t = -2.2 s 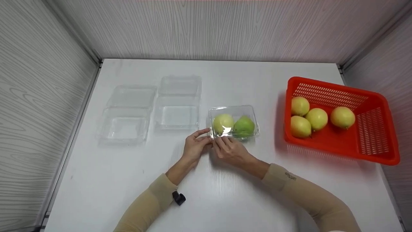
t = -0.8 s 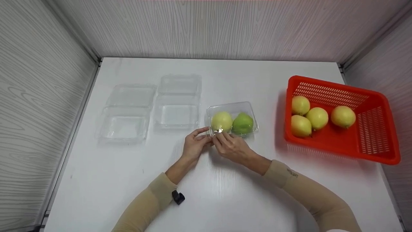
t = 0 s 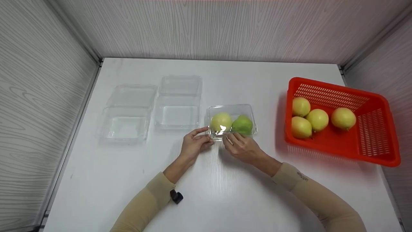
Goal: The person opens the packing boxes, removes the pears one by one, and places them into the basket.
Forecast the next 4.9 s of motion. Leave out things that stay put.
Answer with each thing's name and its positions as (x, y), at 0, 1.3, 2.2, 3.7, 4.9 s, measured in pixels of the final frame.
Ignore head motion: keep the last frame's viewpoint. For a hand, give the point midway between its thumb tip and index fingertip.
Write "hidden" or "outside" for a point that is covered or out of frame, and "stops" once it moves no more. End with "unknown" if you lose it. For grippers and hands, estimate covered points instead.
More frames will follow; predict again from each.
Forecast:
left hand: (207, 130) (205, 130) (204, 130) (236, 139) (240, 137)
right hand: (223, 135) (243, 135) (251, 133) stops

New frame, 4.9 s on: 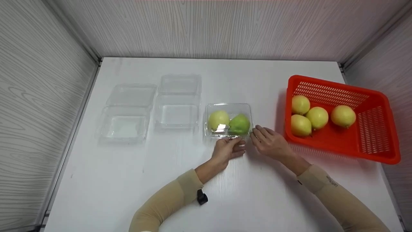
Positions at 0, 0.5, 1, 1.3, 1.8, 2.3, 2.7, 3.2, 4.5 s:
left hand: (239, 136) (239, 136) (239, 136) (239, 136) (238, 137) (231, 135) (223, 134) (213, 131) (205, 130)
right hand: (249, 131) (249, 131) (248, 131) (249, 131) (250, 126) (252, 124) (252, 123) (252, 121) (254, 109)

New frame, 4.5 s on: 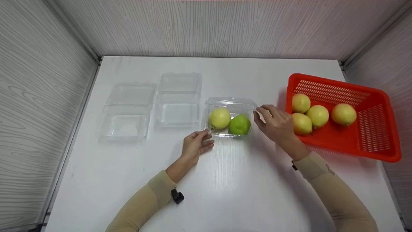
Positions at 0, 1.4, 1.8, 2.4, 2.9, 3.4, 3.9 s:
clear plastic clamshell box: (230, 117) (231, 109) stops
right hand: (254, 107) (253, 78) (252, 71) (249, 65) (247, 66) (244, 68) (243, 71)

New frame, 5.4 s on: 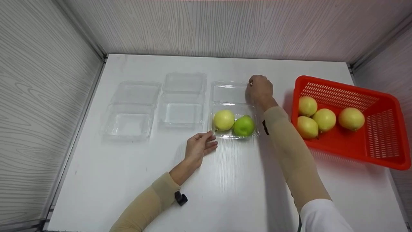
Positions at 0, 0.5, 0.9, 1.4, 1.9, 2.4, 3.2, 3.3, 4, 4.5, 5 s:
right hand: (246, 80) (243, 68) (239, 66) (235, 70) (233, 87) (238, 103) (238, 120) (238, 120) (237, 123) stops

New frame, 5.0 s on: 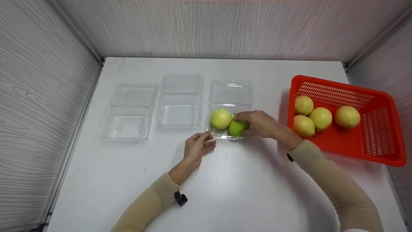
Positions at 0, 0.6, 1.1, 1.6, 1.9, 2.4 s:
green pear: (239, 126) (240, 125) (241, 122) (250, 117) (261, 113) (282, 110)
right hand: (234, 125) (236, 124) (238, 120) (249, 116) (260, 113) (282, 111)

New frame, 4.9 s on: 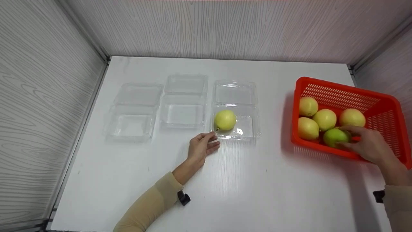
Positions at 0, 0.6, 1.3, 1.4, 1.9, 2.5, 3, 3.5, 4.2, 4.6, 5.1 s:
right hand: (334, 134) (331, 122) (311, 112) (306, 111) (281, 110) (255, 115) (240, 116) (232, 116) (222, 118) stops

